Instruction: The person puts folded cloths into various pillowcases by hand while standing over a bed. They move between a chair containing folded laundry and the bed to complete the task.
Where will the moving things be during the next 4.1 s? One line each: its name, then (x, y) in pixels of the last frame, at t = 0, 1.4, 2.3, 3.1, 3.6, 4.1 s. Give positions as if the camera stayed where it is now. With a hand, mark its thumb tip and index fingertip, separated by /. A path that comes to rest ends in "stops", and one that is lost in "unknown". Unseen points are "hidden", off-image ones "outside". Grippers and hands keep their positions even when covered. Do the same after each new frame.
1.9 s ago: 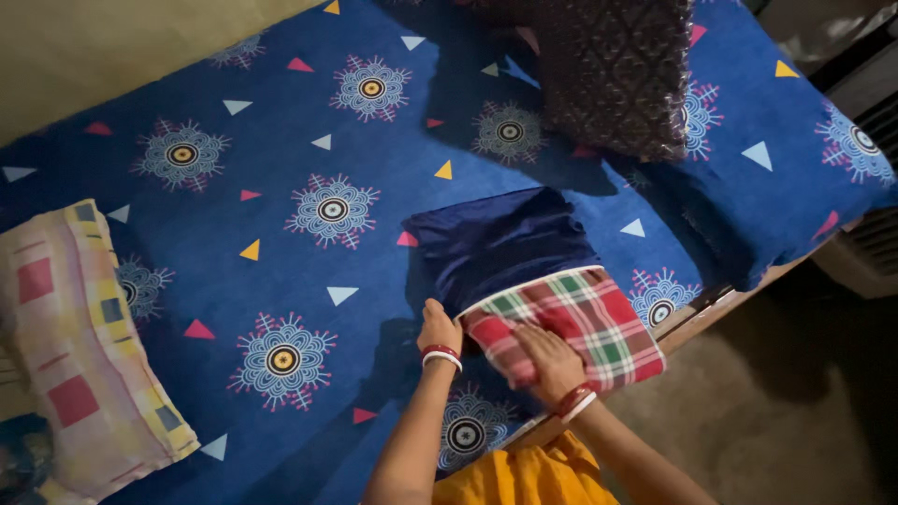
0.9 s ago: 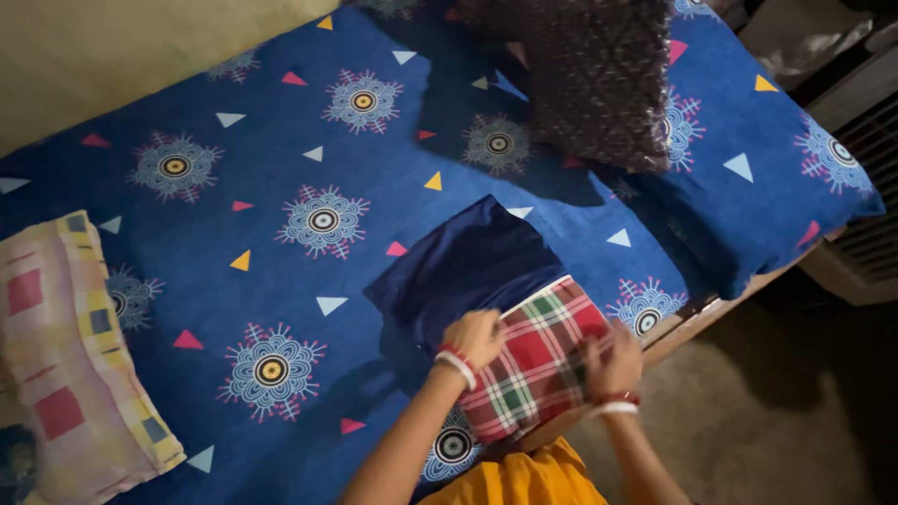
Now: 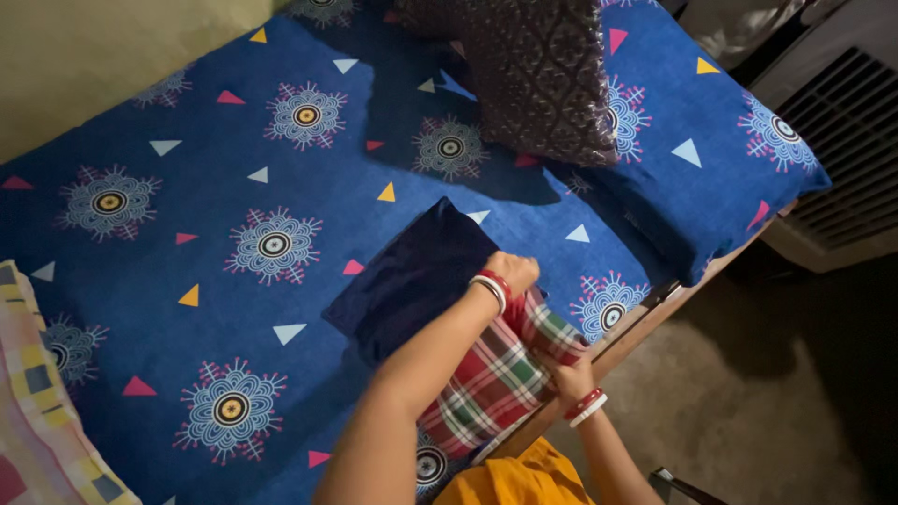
navy cushion cover with patterned front: (418, 281) (404, 315) (479, 274) (458, 296) (471, 278) (493, 270)
folded red plaid cloth: (500, 372) (503, 318) (541, 335) (565, 325) (560, 324) (578, 275)
left hand: (525, 271)/(525, 268) (436, 392)/(425, 374) (450, 370)/(447, 363) (542, 334)/(532, 302) (578, 257)/(575, 260) (564, 270)/(563, 249)
right hand: (535, 353)/(541, 334) (479, 351)/(466, 342) (481, 347)/(468, 344) (575, 323)/(580, 313) (554, 318)/(567, 297) (561, 280)/(557, 271)

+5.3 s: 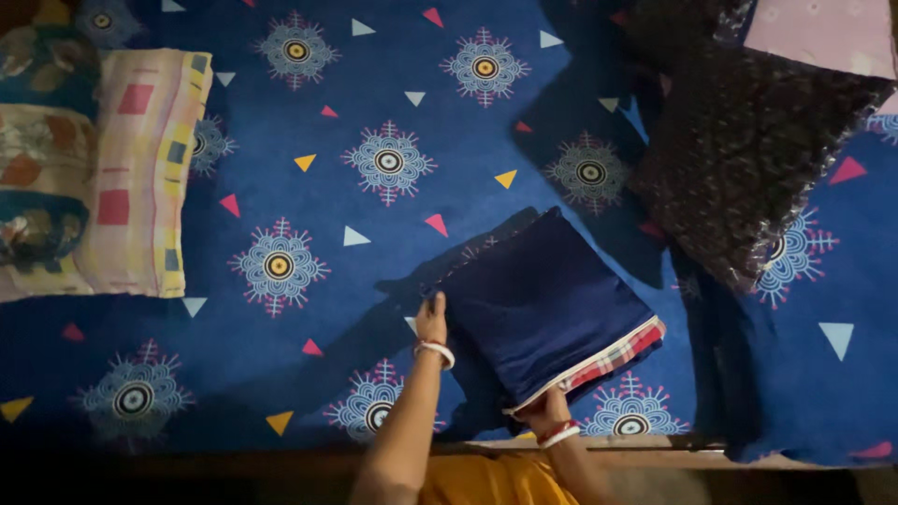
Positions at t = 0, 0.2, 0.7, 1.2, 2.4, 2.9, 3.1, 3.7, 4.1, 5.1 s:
navy cushion cover with patterned front: (544, 309) (546, 305) (537, 302) (515, 294) (516, 316) (524, 327) (526, 325) (531, 319) (539, 305) (548, 258)
folded red plaid cloth: (606, 362) (618, 356) (590, 367) (548, 362) hidden hidden hidden hidden hidden (669, 216)
left hand: (427, 291)/(438, 293) (407, 282)/(424, 284) (430, 253)/(434, 261) (460, 328)/(470, 328) (451, 246)/(432, 231) (451, 342)/(441, 345) (457, 273)/(438, 269) (440, 259)/(432, 264) (502, 325)/(485, 298) (462, 288)/(460, 264)
right hand: (523, 382)/(522, 362) (560, 357)/(546, 347) (563, 363)/(547, 360) (490, 395)/(499, 389) (595, 330)/(631, 325) (634, 345)/(621, 341) (636, 373)/(623, 382) (662, 360)/(673, 364) (532, 332)/(559, 303) (639, 315)/(639, 293)

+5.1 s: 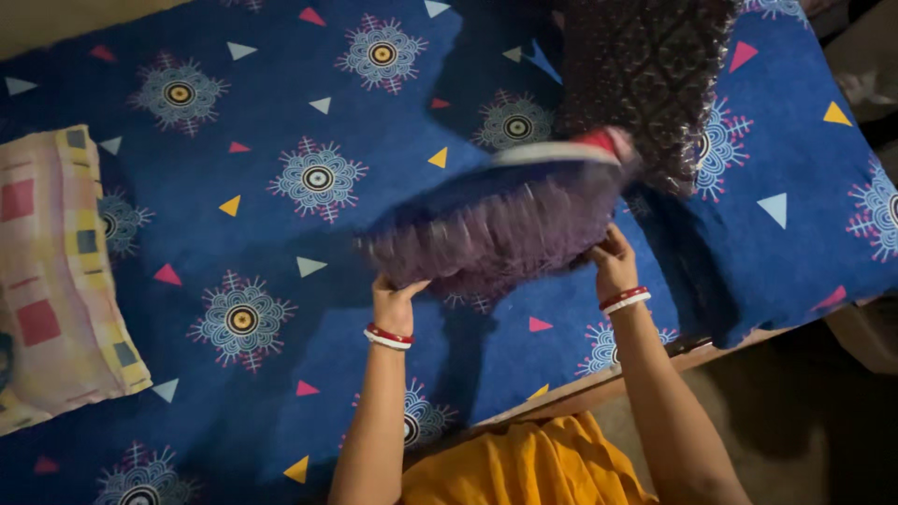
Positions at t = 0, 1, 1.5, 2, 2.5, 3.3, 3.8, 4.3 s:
navy cushion cover with patterned front: (498, 222) (477, 251) (485, 258) (477, 257) (479, 255) (486, 262) (480, 262) (476, 250)
folded red plaid cloth: (595, 143) (516, 312) (553, 304) (550, 305) (536, 312) (545, 310) (562, 309) (508, 348)
left hand: (427, 281)/(417, 258) (460, 300)/(455, 279) (483, 312)/(480, 305) (440, 333)/(440, 324) (419, 292)/(418, 295) (386, 265)/(395, 280) (563, 290)/(561, 269) (577, 280)/(589, 257)
right hand: (598, 245)/(592, 224) (586, 291)/(593, 279) (484, 345)/(482, 332) (483, 337)/(490, 322) (512, 343)/(491, 317) (525, 351)/(507, 320) (591, 285)/(602, 287) (533, 301)/(560, 279)

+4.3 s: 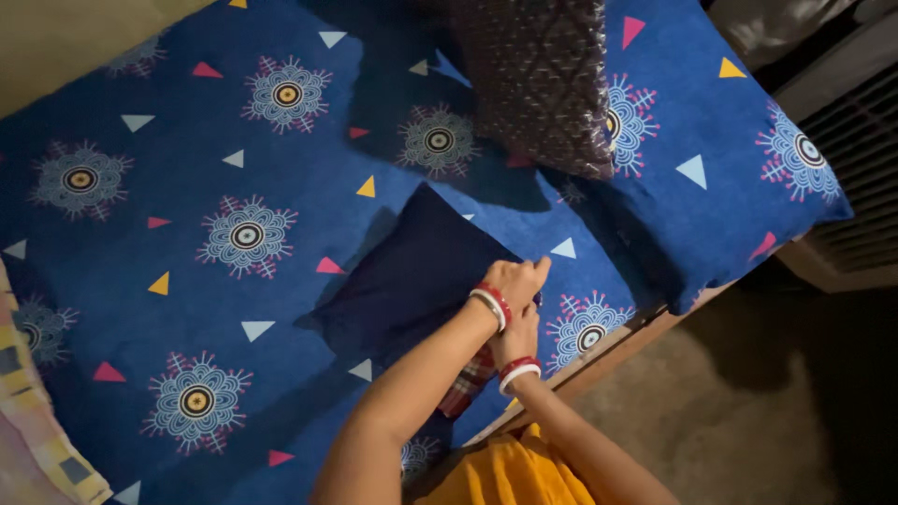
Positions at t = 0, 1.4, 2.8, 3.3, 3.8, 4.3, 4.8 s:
folded red plaid cloth: (474, 376) (539, 299) (486, 343) (474, 337) (479, 337) (466, 359) (462, 361)
left hand: (528, 293)/(534, 268) (526, 304)/(533, 283) (430, 403)/(423, 403) (437, 409)/(430, 386) (423, 395)/(424, 384) (419, 400)/(412, 380) (367, 403)/(371, 387)
right hand: (490, 322)/(512, 295) (534, 335)/(535, 318) (458, 356)/(447, 361) (450, 334)/(438, 341) (452, 334)/(442, 341) (447, 387)/(457, 385) (413, 387)/(407, 383)

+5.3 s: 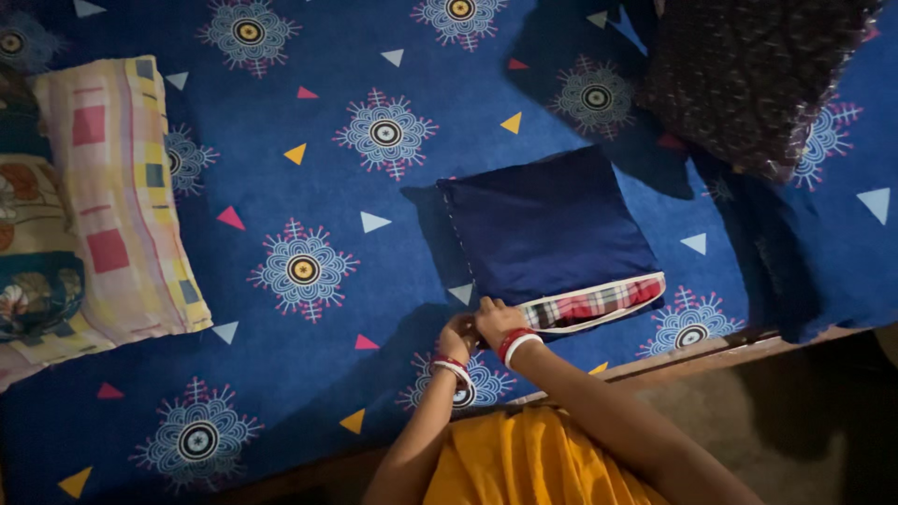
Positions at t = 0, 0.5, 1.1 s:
left hand: (480, 318)/(478, 309) (488, 315)/(493, 317) (511, 313)/(506, 311)
right hand: (484, 320)/(486, 317) (496, 322)/(495, 316) (525, 310)/(523, 300)

